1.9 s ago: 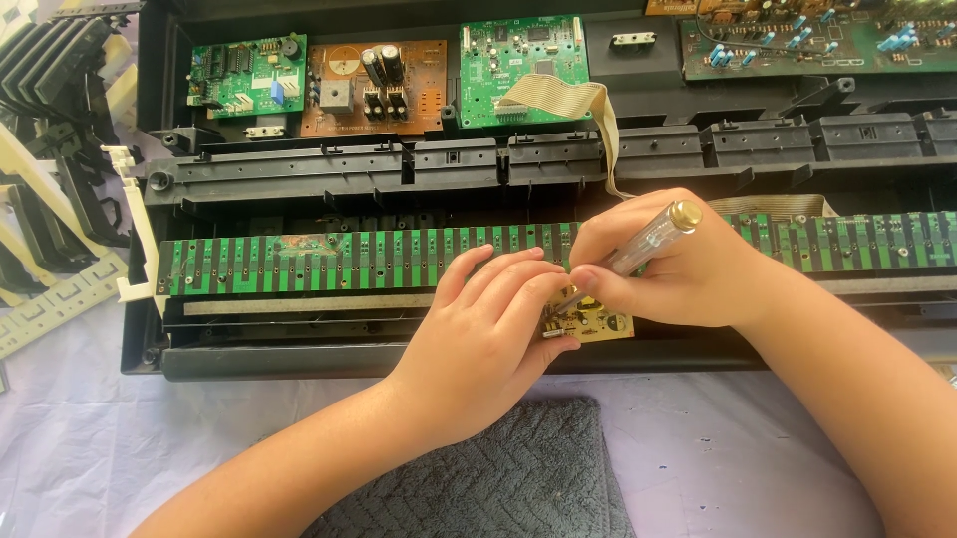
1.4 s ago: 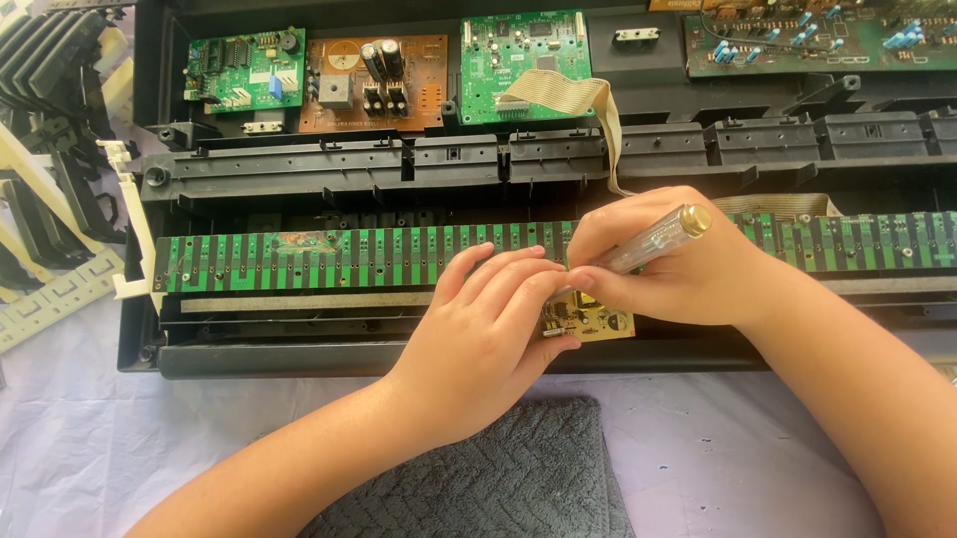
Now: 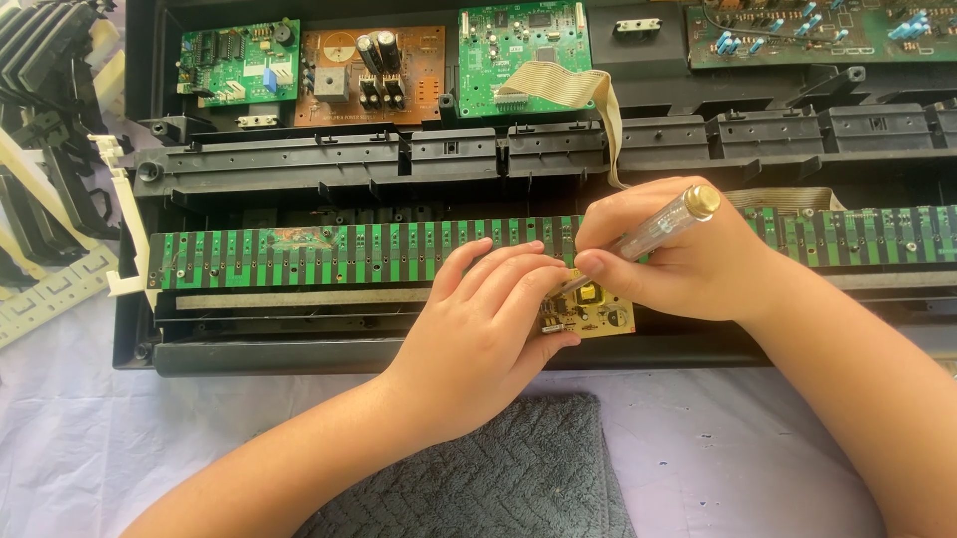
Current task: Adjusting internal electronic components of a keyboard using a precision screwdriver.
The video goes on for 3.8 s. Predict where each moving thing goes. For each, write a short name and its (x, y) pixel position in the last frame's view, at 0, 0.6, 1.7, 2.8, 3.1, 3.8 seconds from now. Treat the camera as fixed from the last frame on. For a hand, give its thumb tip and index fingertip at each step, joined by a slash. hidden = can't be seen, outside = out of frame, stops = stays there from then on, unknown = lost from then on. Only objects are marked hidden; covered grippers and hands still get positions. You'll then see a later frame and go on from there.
clear-handled screwdriver with gold cap: (636, 242) (660, 230) (667, 243) (653, 284) (642, 289) (652, 272)
left hand: (576, 334)/(562, 281) (577, 334)/(560, 280) (587, 342)/(544, 272) (586, 340)/(540, 282) stops
right hand: (579, 258)/(593, 268) (597, 238)/(608, 260) (596, 249)/(611, 265) (584, 305)/(588, 289) (572, 317)/(582, 293) (567, 276)/(592, 277)

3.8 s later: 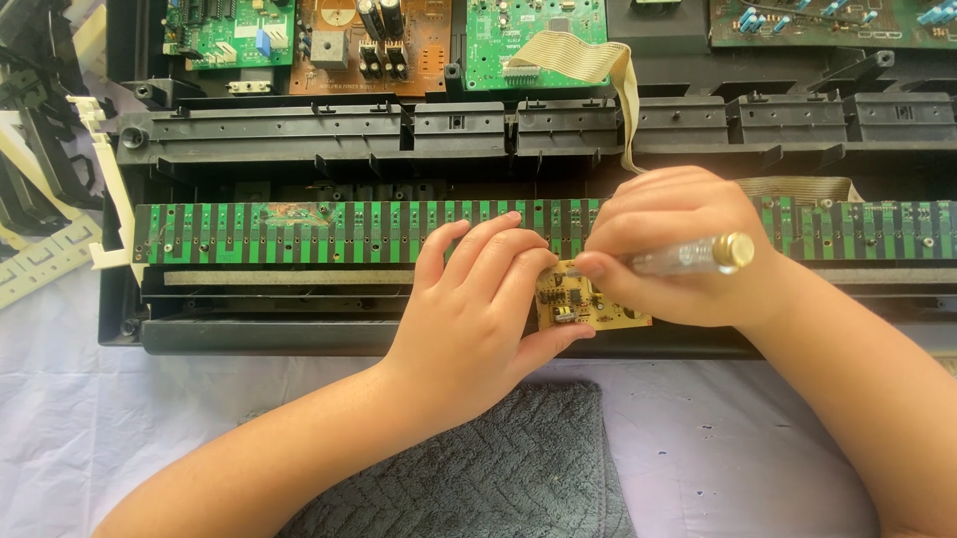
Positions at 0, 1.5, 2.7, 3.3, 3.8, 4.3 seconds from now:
clear-handled screwdriver with gold cap: (665, 262) (692, 228) (679, 200) (635, 187) (672, 180) (671, 188)
right hand: (576, 264)/(601, 265) (610, 224)/(621, 251) (610, 203)/(623, 239) (580, 215)/(596, 228) (618, 198)/(616, 225) (610, 212)/(617, 232)

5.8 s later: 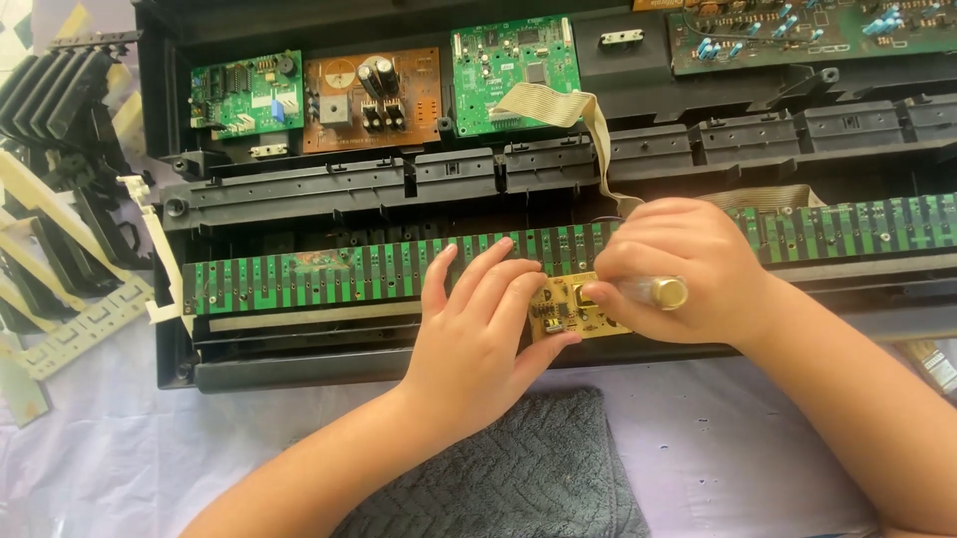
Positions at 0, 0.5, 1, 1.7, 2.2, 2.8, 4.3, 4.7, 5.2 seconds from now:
clear-handled screwdriver with gold cap: (640, 290) (691, 368) (712, 359) (708, 343) (711, 347) (730, 333) (722, 351) (737, 342) (738, 348)
left hand: (577, 335)/(540, 288) (574, 329)/(543, 305) (572, 329)/(568, 299) (567, 330)/(571, 302) (569, 331)/(573, 296) (574, 326)/(570, 304) (556, 330)/(576, 307) (556, 331)/(579, 308) (556, 318)/(574, 308)
right hand: (586, 289)/(611, 282) (633, 350)/(652, 334) (671, 337)/(667, 339) (663, 317)/(667, 331) (663, 329)/(662, 333) (685, 307)/(681, 329) (668, 320)/(661, 338) (691, 302)/(679, 334) (712, 311)/(693, 343)

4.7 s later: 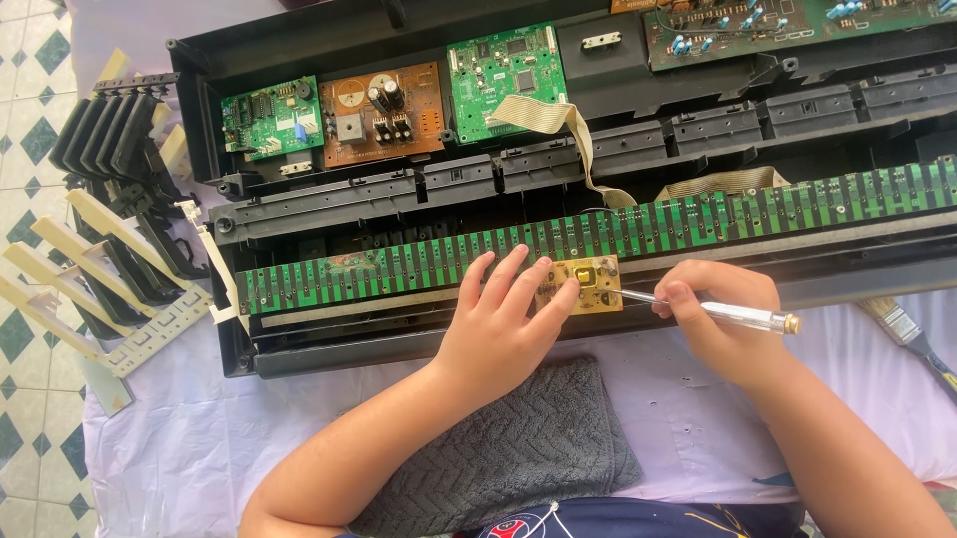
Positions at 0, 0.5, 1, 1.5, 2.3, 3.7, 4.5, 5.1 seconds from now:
clear-handled screwdriver with gold cap: (709, 309) (709, 315) (722, 317) (714, 311) (721, 304) (671, 331) (700, 321) (663, 337)
left hand: (557, 309)/(575, 288) (555, 298)/(570, 289) (555, 299)/(569, 290) (557, 299)/(571, 290) (553, 299)/(570, 289) (546, 313)/(545, 294) (548, 307)/(545, 298) (549, 314)/(548, 290)
right hand: (669, 278)/(662, 306) (686, 285)/(674, 313) (692, 284)/(682, 316) (686, 279)/(674, 305) (692, 274)/(679, 308) (627, 321)/(633, 325) (662, 303)/(664, 327) (625, 333)/(628, 332)

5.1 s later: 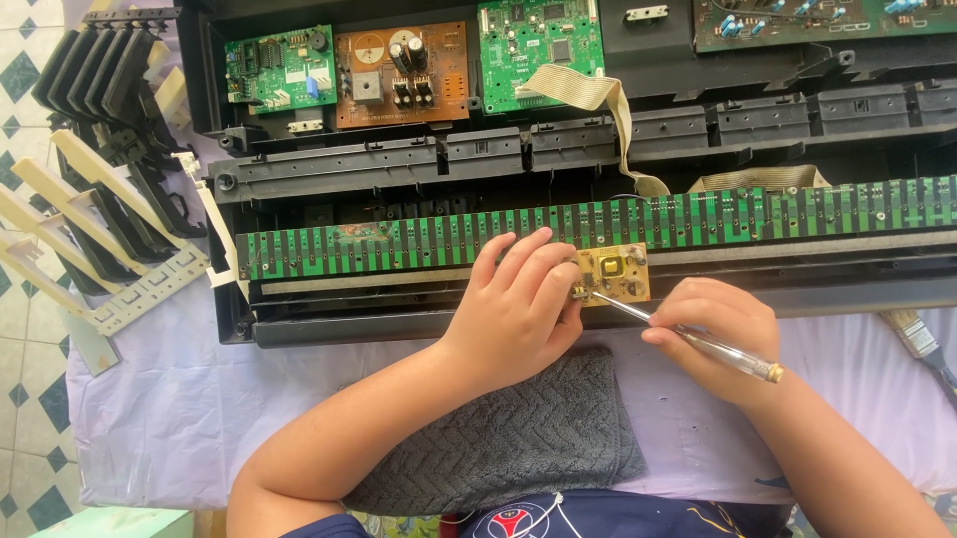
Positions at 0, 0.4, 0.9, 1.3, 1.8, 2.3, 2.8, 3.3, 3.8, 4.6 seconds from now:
clear-handled screwdriver with gold cap: (689, 335) (682, 321) (673, 336) (686, 327) (694, 315) (694, 308) (684, 315) (673, 313) (688, 301) (677, 299)
left hand: (570, 302)/(573, 277) (572, 304)/(571, 279) (571, 302)/(572, 294) (573, 302)/(571, 297) (577, 304)/(569, 296) (579, 305)/(573, 296) (578, 305)/(574, 297) (584, 307)/(570, 296) (580, 306)/(572, 298) (590, 306)/(580, 303)
right hand: (649, 328)/(652, 327) (646, 320)/(650, 303) (627, 332)/(629, 314) (645, 325)/(641, 310) (654, 310)/(647, 297) (660, 308)/(648, 296) (647, 314)/(633, 299) (650, 315)/(630, 303) (666, 306)/(644, 296) (651, 305)/(636, 299)

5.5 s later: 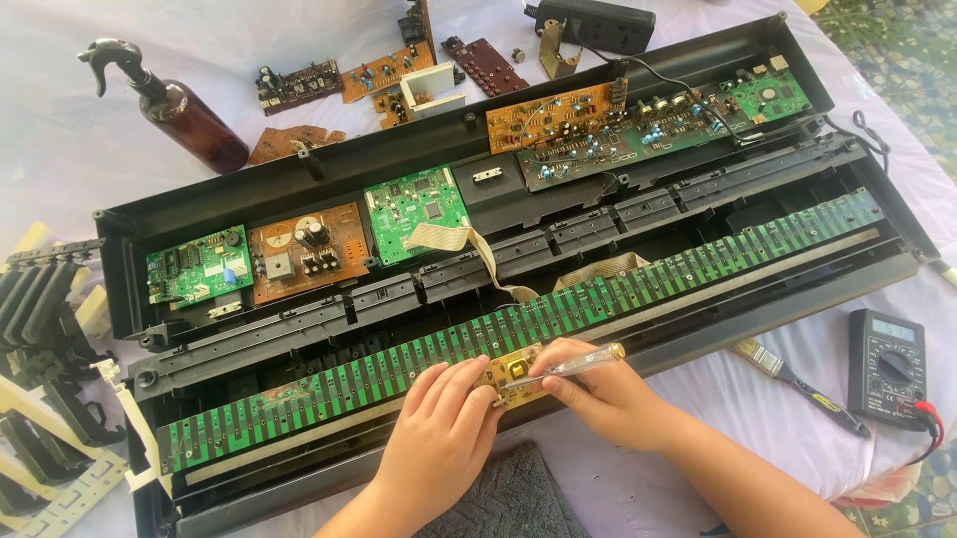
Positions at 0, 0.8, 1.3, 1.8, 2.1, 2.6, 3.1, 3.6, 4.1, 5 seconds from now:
left hand: (499, 407)/(487, 401) (494, 405)/(487, 397) (478, 413)/(476, 385) (474, 395)/(471, 388) (472, 393)/(471, 389) (469, 392)/(470, 386) (465, 402)/(475, 393) (459, 397)/(465, 398) (472, 397)/(462, 383) (465, 387)/(472, 389)

